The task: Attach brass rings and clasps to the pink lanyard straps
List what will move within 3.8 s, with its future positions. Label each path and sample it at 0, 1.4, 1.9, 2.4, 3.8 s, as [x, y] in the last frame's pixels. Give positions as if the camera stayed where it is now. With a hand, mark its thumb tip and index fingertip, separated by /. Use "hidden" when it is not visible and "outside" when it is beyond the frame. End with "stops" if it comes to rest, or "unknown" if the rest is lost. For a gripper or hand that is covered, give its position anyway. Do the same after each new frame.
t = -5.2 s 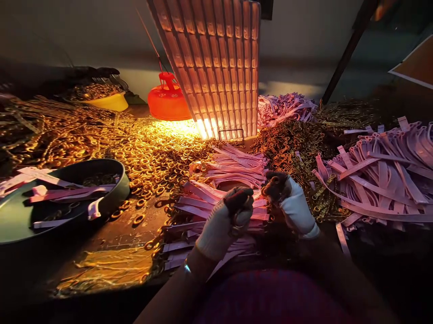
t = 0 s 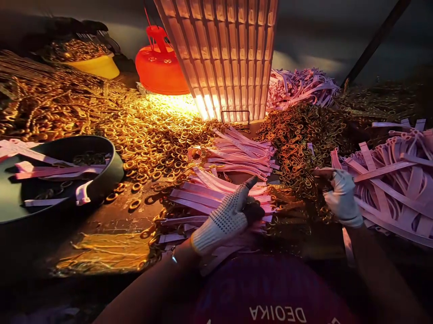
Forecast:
handful of brass rings: [253, 212] [267, 221] hidden hidden hidden
brass clasp with chain: hidden [280, 201] [311, 181] [290, 180] [258, 195]
pink lanyard strap: hidden hidden [257, 177] [240, 166] [243, 185]
left hand: [262, 209]/[257, 179] [283, 199]/[272, 211] [262, 172]/[262, 174] [267, 170]/[262, 173] [258, 198]/[251, 208]

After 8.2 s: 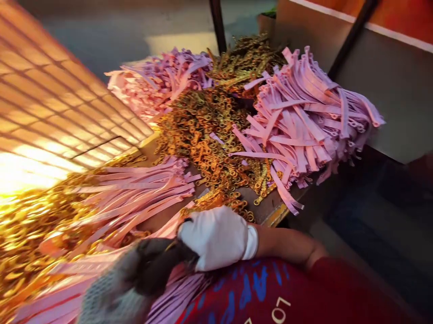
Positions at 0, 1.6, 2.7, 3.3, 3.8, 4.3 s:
brass clasp with chain: [183, 229] [188, 188] [172, 206] [163, 209] [168, 219] [194, 203]
pink lanyard strap: hidden hidden [116, 234] [114, 235] [119, 235] [149, 218]
right hand: [178, 256]/[184, 237] [204, 198]/[182, 192] [188, 207]/[182, 209] [178, 212]/[167, 210] [178, 216]/[182, 218] [218, 202]/[210, 200]

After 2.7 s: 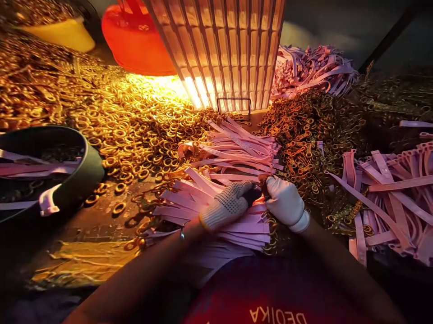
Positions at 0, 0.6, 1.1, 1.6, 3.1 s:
handful of brass rings: hidden hidden hidden [242, 205] [260, 205]
brass clasp with chain: [262, 183] [257, 180] [255, 190] [282, 195] hidden
pink lanyard strap: [230, 177] [231, 178] [231, 179] [255, 183] hidden
left hand: [259, 190]/[254, 199] [260, 188]/[250, 197] [256, 194]/[249, 204] [247, 201]/[258, 187] [272, 201]/[268, 202]
right hand: [274, 193]/[267, 191] [266, 192]/[257, 183] [265, 195]/[261, 196] [302, 211]/[294, 202] [274, 204]/[268, 171]

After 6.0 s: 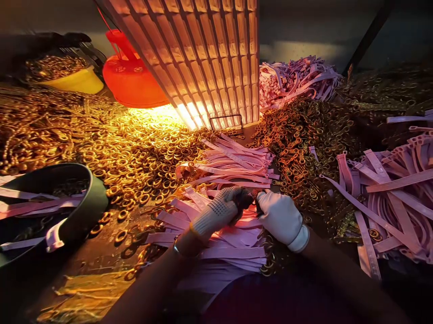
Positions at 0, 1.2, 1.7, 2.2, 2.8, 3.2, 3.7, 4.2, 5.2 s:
handful of brass rings: hidden hidden [228, 209] [238, 201] [241, 197] [243, 230] [235, 234] hidden hidden
brass clasp with chain: [257, 196] [254, 207] [282, 202] [282, 202] hidden hidden hidden hidden hidden
pink lanyard strap: [229, 184] [227, 193] [246, 201] hidden hidden hidden hidden hidden hidden
brass clasp with chain: hidden hidden [336, 224] [310, 220] [246, 211] [251, 214] [260, 209] [266, 192] [277, 198]
left hand: [253, 196]/[245, 206] [252, 206]/[253, 205] [236, 188]/[242, 188] [231, 180]/[239, 179] [239, 178]/[242, 180] [252, 207]/[252, 216] [257, 208]/[249, 220] [261, 192]/[256, 199] [264, 191]/[261, 191]
right hand: [264, 203]/[262, 205] [261, 209]/[258, 207] [349, 227]/[336, 224] unknown

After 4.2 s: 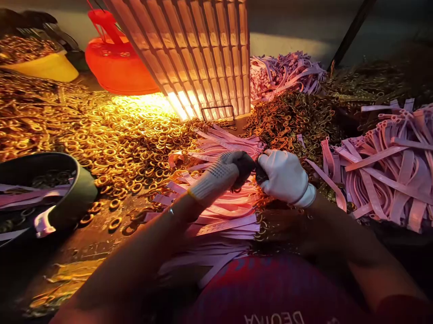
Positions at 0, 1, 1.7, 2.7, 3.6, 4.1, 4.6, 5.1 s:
handful of brass rings: hidden hidden hidden hidden hidden hidden [200, 191] [240, 202]
brass clasp with chain: [258, 167] [265, 180] [247, 184] [245, 182] [247, 184] [267, 179] [271, 181] [271, 181]
pink lanyard strap: hidden [226, 170] [220, 172] [219, 174] [221, 177] [229, 174] [223, 180] [223, 180]
brass clasp with chain: hidden hidden hidden hidden hidden hidden [315, 197] [306, 189]
left hand: [254, 168]/[249, 173] [256, 176]/[254, 177] [246, 181]/[238, 188] [243, 185]/[237, 191] [246, 190]/[244, 194] [212, 167]/[208, 168] [215, 173]/[212, 167] [253, 185]/[255, 181]
right hand: [261, 175]/[261, 171] [274, 194]/[264, 184] [256, 186]/[248, 185] [252, 186]/[248, 184] [254, 190]/[250, 188] [272, 186]/[271, 182] [322, 202]/[312, 200] [310, 194]/[304, 183]

